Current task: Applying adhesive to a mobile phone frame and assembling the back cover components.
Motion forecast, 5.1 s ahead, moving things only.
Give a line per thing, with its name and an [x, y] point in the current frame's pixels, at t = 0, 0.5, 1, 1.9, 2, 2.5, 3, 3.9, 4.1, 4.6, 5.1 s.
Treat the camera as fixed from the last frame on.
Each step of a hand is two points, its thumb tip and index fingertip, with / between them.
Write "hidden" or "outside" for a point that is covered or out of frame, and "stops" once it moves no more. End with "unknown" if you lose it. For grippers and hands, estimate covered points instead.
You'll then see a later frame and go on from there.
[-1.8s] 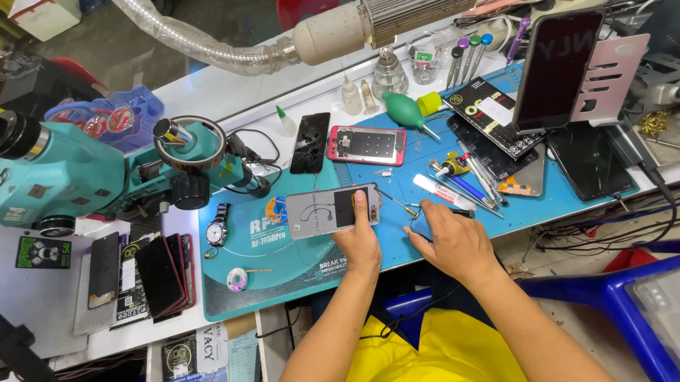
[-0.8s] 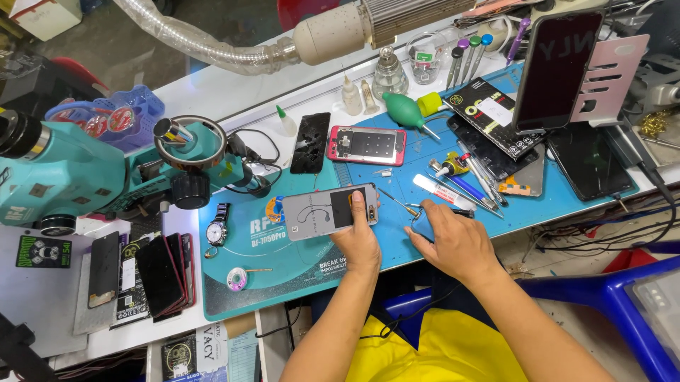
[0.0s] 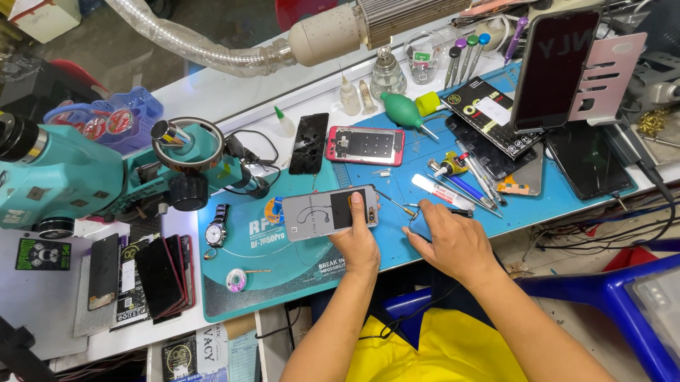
grey phone screen panel: [329, 212] [330, 209] [326, 202] [335, 200] [334, 200] [332, 196] [318, 205] [318, 205] [319, 204] [322, 205] [372, 209]
blue rotary glue remover tool: [423, 225] [421, 223] [418, 222] [418, 225] [419, 225] [417, 226] [416, 229] [416, 229] [418, 227] [424, 220] [457, 200]
left hand: [351, 192]/[354, 194] [358, 190]/[357, 191] [356, 193]/[351, 189] [367, 194]/[361, 194] [367, 194]/[360, 194] [366, 196]/[358, 194] [351, 196]/[349, 195] [350, 195]/[347, 196] [351, 197]/[348, 197] [353, 200]/[350, 199] [403, 237]/[390, 212]
right hand: [405, 232]/[421, 204] [403, 233]/[421, 205] [399, 230]/[418, 202] [402, 231]/[417, 204] [401, 233]/[416, 205] [403, 232]/[417, 205] [401, 235]/[413, 208] [401, 234]/[414, 206] [403, 233]/[416, 206] [408, 225]/[423, 200] [433, 200]/[452, 184]

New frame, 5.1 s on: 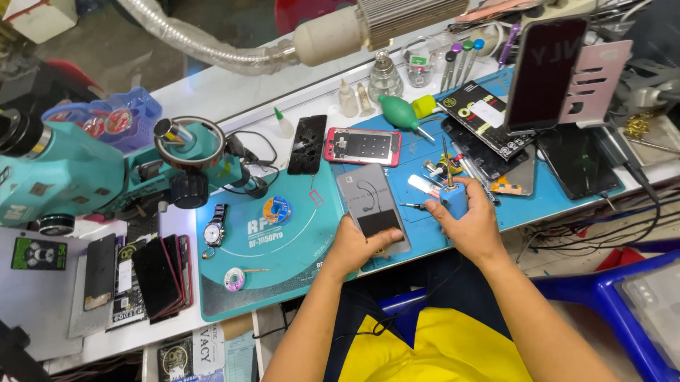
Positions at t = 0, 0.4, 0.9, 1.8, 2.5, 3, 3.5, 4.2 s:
grey phone screen panel: [372, 210] [417, 212] [373, 195] [376, 201] [379, 207] [382, 209] [392, 209] [301, 237]
blue rotary glue remover tool: [455, 202] [472, 199] [437, 225] [431, 230] [434, 223] [433, 222] [459, 210] [465, 251]
left hand: [403, 237]/[389, 213] [408, 239]/[388, 194] [370, 203]/[346, 187] [376, 211]/[355, 194] [380, 216]/[361, 198] [382, 217]/[363, 198] [388, 219]/[368, 194] [283, 234]/[276, 223]
right hand: [431, 202]/[450, 186] [444, 203]/[458, 184] [416, 226]/[433, 205] [414, 236]/[425, 210] [415, 227]/[431, 205] [414, 225]/[432, 204] [434, 209]/[454, 194] [467, 230]/[462, 208]

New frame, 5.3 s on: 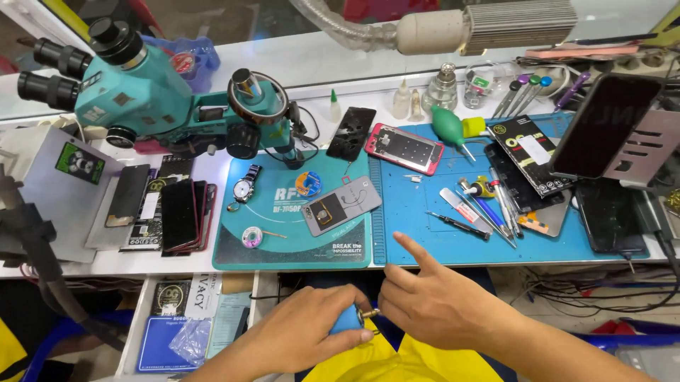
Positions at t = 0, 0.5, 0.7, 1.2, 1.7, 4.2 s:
blue rotary glue remover tool: [346, 320] [335, 293] [331, 283] [320, 257] [350, 246] [174, 256]
left hand: [371, 332]/[366, 313] outside outside [346, 270]/[340, 250] [377, 257]/[361, 239] [182, 253]/[169, 235]
right hand: [385, 303]/[392, 298] [434, 373]/[417, 369] [428, 345]/[432, 368] [492, 248]/[553, 166] [410, 237]/[406, 213] [461, 227]/[449, 187]

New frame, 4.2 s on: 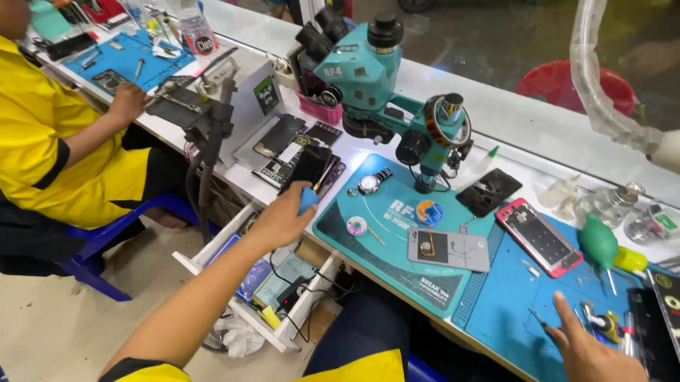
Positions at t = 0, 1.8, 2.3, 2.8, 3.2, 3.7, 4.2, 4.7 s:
blue rotary glue remover tool: [306, 202] hidden [338, 213] stops
red phone frame: [539, 238] [539, 238] [539, 238] [539, 238] [539, 238] [541, 230] [512, 267] [513, 275]
green rubber air blower: [598, 242] [598, 242] [598, 242] [598, 242] [598, 242] [598, 242] [614, 235] [671, 236]
left hand: [316, 204]/[310, 184] [356, 209]/[335, 178] [532, 317]/[537, 292] [554, 369]/[593, 327] [453, 242]/[452, 287] [494, 288]/[485, 297] [525, 271]/[535, 260] [506, 256]/[525, 253]

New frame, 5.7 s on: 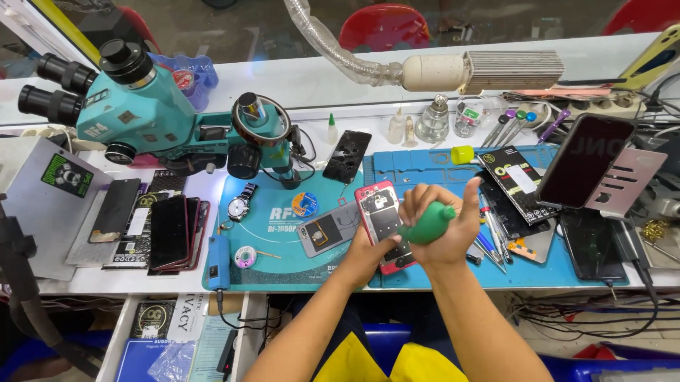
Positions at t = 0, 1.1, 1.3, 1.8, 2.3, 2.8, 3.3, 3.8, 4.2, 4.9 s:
red phone frame: [385, 226] [386, 230] [386, 230] [389, 228] [400, 234] [395, 243] [396, 243] [397, 244] [398, 245] [362, 225]
green rubber air blower: [430, 224] [434, 193] [434, 193] [434, 193] [434, 193] [434, 193] [434, 193] [434, 193] [434, 193] [431, 161]
black printed screen protector package: [517, 185] [507, 173] [510, 186] stops
pale green paper slips: [211, 346] [211, 346] [211, 346] [211, 346] [211, 346] [211, 346] [198, 320] [210, 328] [210, 337] [210, 337]
left hand: [403, 240]/[394, 213] [388, 223]/[396, 211] [390, 224]/[396, 214] [392, 222]/[400, 212] [369, 262]/[360, 223] [187, 341]/[180, 340] [184, 335]/[183, 324] [189, 346]/[191, 341] [260, 290]/[273, 299] [364, 226]/[368, 222]
right hand: [481, 185]/[423, 221] [508, 207]/[509, 192] [505, 241]/[514, 223] [477, 229]/[480, 228] [423, 239]/[412, 241] [405, 242]/[402, 217] unknown

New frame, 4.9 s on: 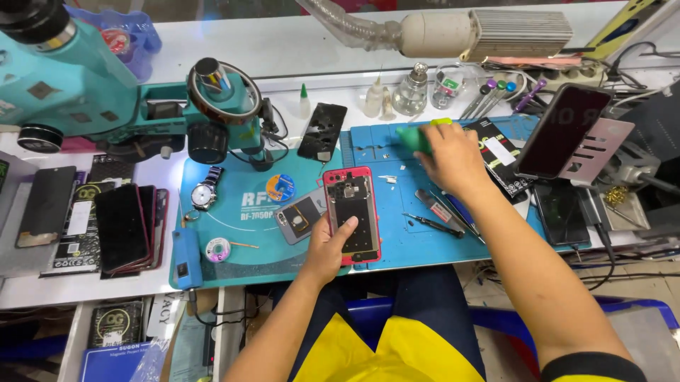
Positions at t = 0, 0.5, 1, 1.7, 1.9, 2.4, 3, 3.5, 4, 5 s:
red phone frame: [353, 215] [345, 212] [350, 212] [383, 220] [383, 214] [366, 200] [366, 204] [367, 206] [368, 206] [352, 197]
green rubber air blower: [414, 139] [421, 125] stops
white adhesive tube: hidden hidden hidden hidden hidden [384, 194] [374, 215] [377, 222] [374, 221] [359, 210]
left hand: [354, 215]/[357, 210] [349, 214]/[345, 202] [355, 218]/[349, 199] [379, 232]/[377, 200] [374, 238]/[361, 195] [359, 199]/[379, 206] [367, 202]/[374, 219] [376, 211]/[368, 236] [366, 208]/[375, 213] [351, 198]/[363, 211]
right hand: [420, 159]/[421, 132] [458, 141]/[458, 133] [472, 113]/[479, 112] [385, 219]/[367, 185] [368, 240]/[344, 219] [409, 198]/[409, 192] [408, 206]/[409, 231] [407, 209]/[412, 239] [410, 228]/[396, 218] [411, 185]/[410, 176]

